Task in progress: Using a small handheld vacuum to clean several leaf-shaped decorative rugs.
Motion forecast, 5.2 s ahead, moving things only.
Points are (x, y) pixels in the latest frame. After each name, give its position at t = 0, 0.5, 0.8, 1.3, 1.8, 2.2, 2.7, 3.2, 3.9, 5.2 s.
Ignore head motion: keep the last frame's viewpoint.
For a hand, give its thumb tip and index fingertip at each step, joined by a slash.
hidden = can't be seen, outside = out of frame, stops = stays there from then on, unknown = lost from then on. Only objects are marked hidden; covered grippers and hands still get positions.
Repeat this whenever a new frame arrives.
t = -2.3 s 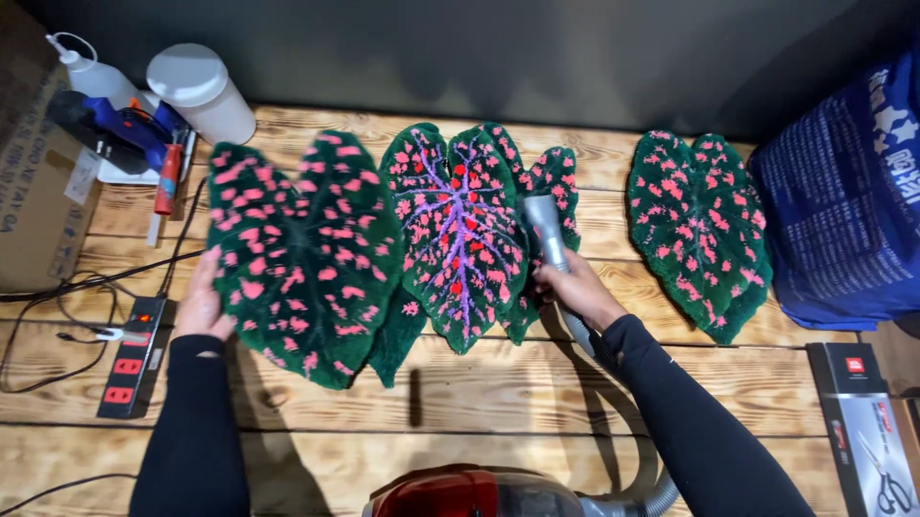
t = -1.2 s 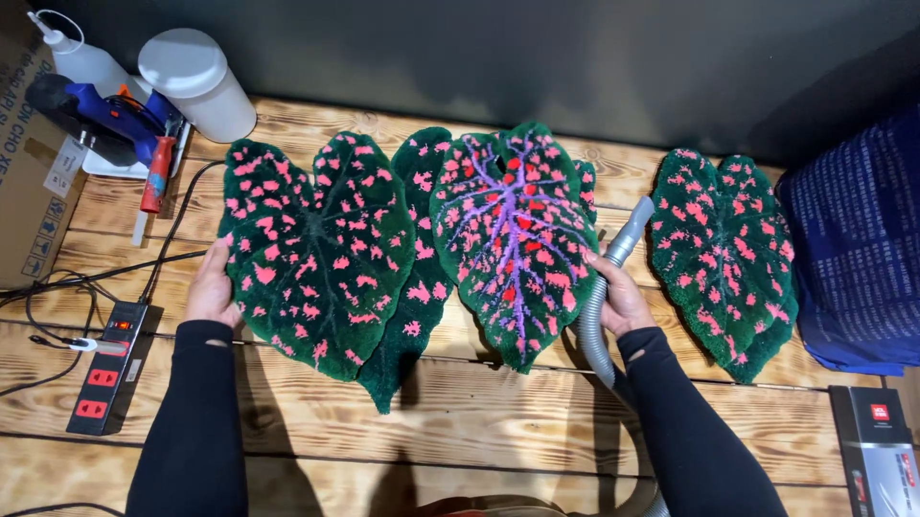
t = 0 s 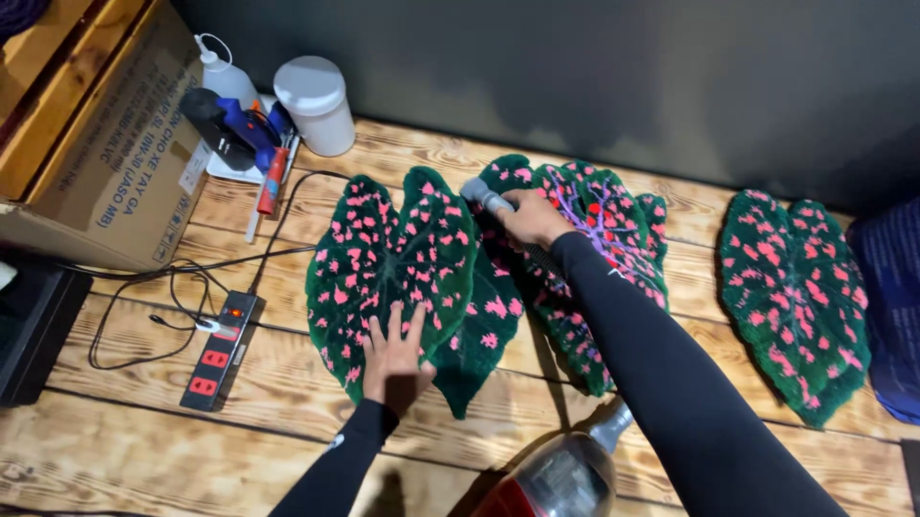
red handheld vacuum with grey hose: (546, 485) (541, 480) (532, 506) outside outside outside (723, 510) (715, 486) (703, 482) (727, 477)
left hand: (428, 367)/(419, 304) (444, 359)/(430, 306) (482, 407)/(463, 375) outside outside (700, 496)/(657, 474) (728, 305)/(716, 300) (721, 313)/(704, 297) (712, 322)/(685, 285) (702, 327)/(678, 297)
right hand: (495, 208)/(495, 205) (488, 204)/(493, 208) (545, 259)/(553, 251) (639, 458)/(622, 429) (863, 395)/(853, 386) (852, 313)/(847, 305) (843, 300)/(824, 291) (807, 241)/(793, 235) (816, 281)/(798, 283) (874, 340)/(841, 334)

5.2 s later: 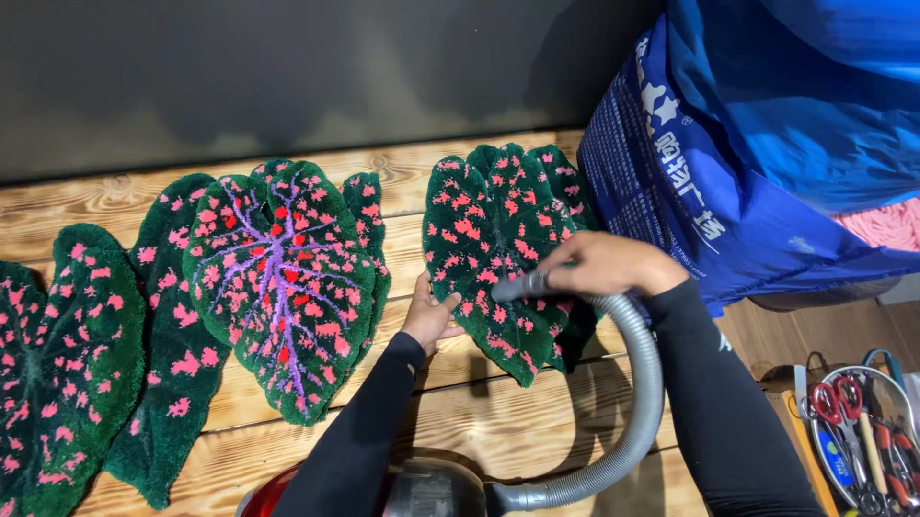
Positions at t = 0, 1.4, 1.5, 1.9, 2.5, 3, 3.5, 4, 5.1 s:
red handheld vacuum with grey hose: (417, 488) (418, 488) (420, 490) (419, 489) (421, 491) (415, 504) (348, 487) (357, 497) outside
broad green leaf rug with pink spots: (499, 256) (498, 253) (500, 256) (499, 253) (498, 249) (499, 251) (510, 258) (529, 267) (450, 345)
left hand: (458, 296)/(437, 269) (460, 292)/(435, 261) (460, 293)/(435, 261) (461, 292)/(439, 261) (465, 292)/(456, 279) (475, 308)/(465, 294) (475, 311)/(477, 299) (516, 304)/(504, 291) (391, 375)/(406, 336)
right hand: (551, 280)/(540, 276) (566, 294)/(565, 267) (562, 306)/(556, 279) (571, 298)/(571, 268) (568, 295)/(564, 269) (541, 295)/(539, 267) (555, 358)/(545, 322) (663, 453)/(646, 408) (637, 409)/(623, 363)

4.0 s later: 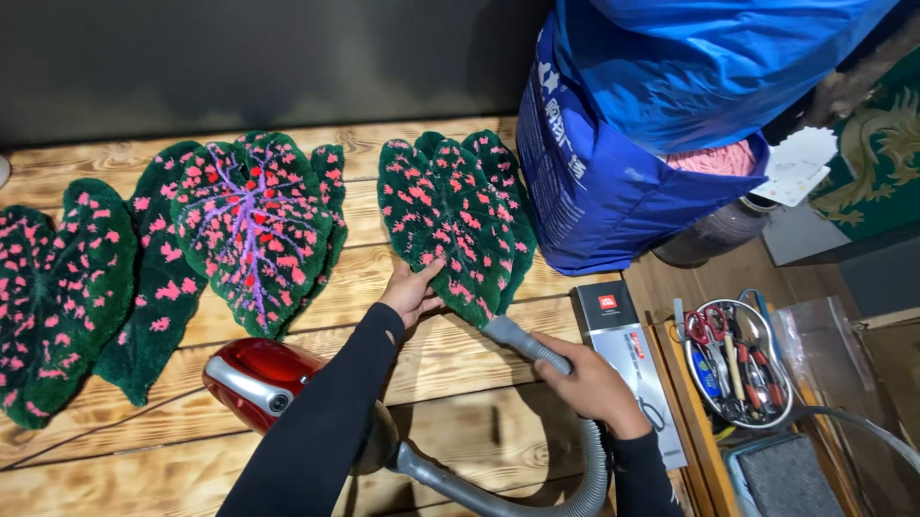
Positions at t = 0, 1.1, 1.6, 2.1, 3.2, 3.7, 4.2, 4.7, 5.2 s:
red handheld vacuum with grey hose: (287, 395) (290, 450) (236, 466) (242, 452) (311, 421) (331, 424) (329, 443) (246, 431) (277, 431)
broad green leaf rug with pink spots: (446, 227) (351, 269) (219, 244) (174, 242) (11, 301) (54, 296) (36, 306) stops
small dark green leaf rug with pink spots: (507, 194) (507, 194) (507, 194) (507, 194) (507, 194) (507, 194) (507, 194) (458, 237) (464, 283)
left hand: (440, 261)/(433, 254) (317, 298)/(334, 273) (211, 285)/(229, 251) (172, 289)/(194, 256) outside (73, 302)/(18, 297) (385, 283)/(386, 298) (421, 281)/(415, 283) (419, 337)/(402, 322)
right hand: (539, 364)/(533, 334) (507, 320)/(504, 290) (348, 403)/(343, 367) (346, 375)/(344, 341) (430, 340)/(448, 296) (473, 321)/(492, 301) (489, 296)/(501, 286) (463, 329)/(472, 312) (426, 322)/(431, 301)

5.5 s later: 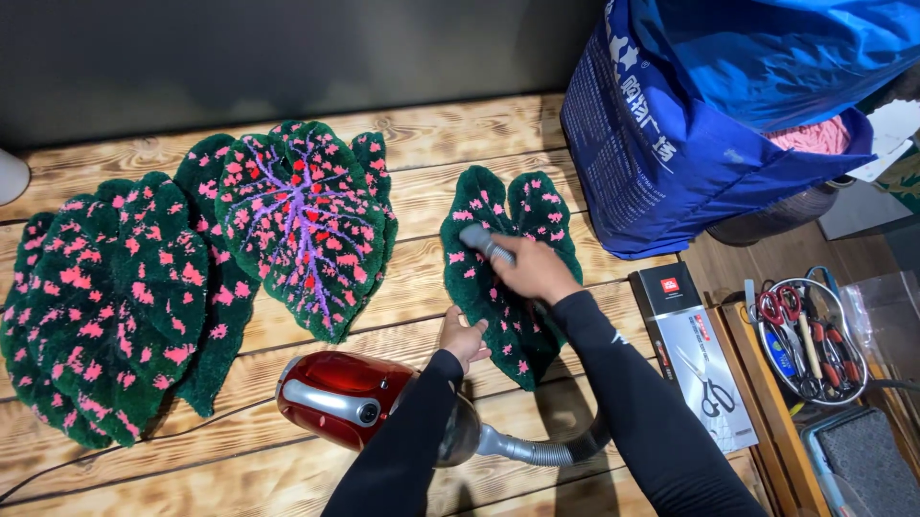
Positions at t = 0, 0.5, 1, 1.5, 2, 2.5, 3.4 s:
small dark green leaf rug with pink spots: (510, 266) (508, 279) (508, 275) (513, 270) (519, 276) (523, 280) (512, 274)
left hand: (485, 322)/(466, 306) (480, 317)/(460, 305) (475, 312)/(458, 303) (475, 303)/(467, 296) (473, 295)/(465, 289) (478, 300)/(469, 292) (466, 301)/(457, 289)
right hand: (495, 259)/(493, 236) (499, 213)/(502, 195) (499, 253)/(494, 232) (561, 309)/(556, 286) (597, 385)/(584, 353) (550, 371)/(536, 338) (591, 354)/(588, 335)

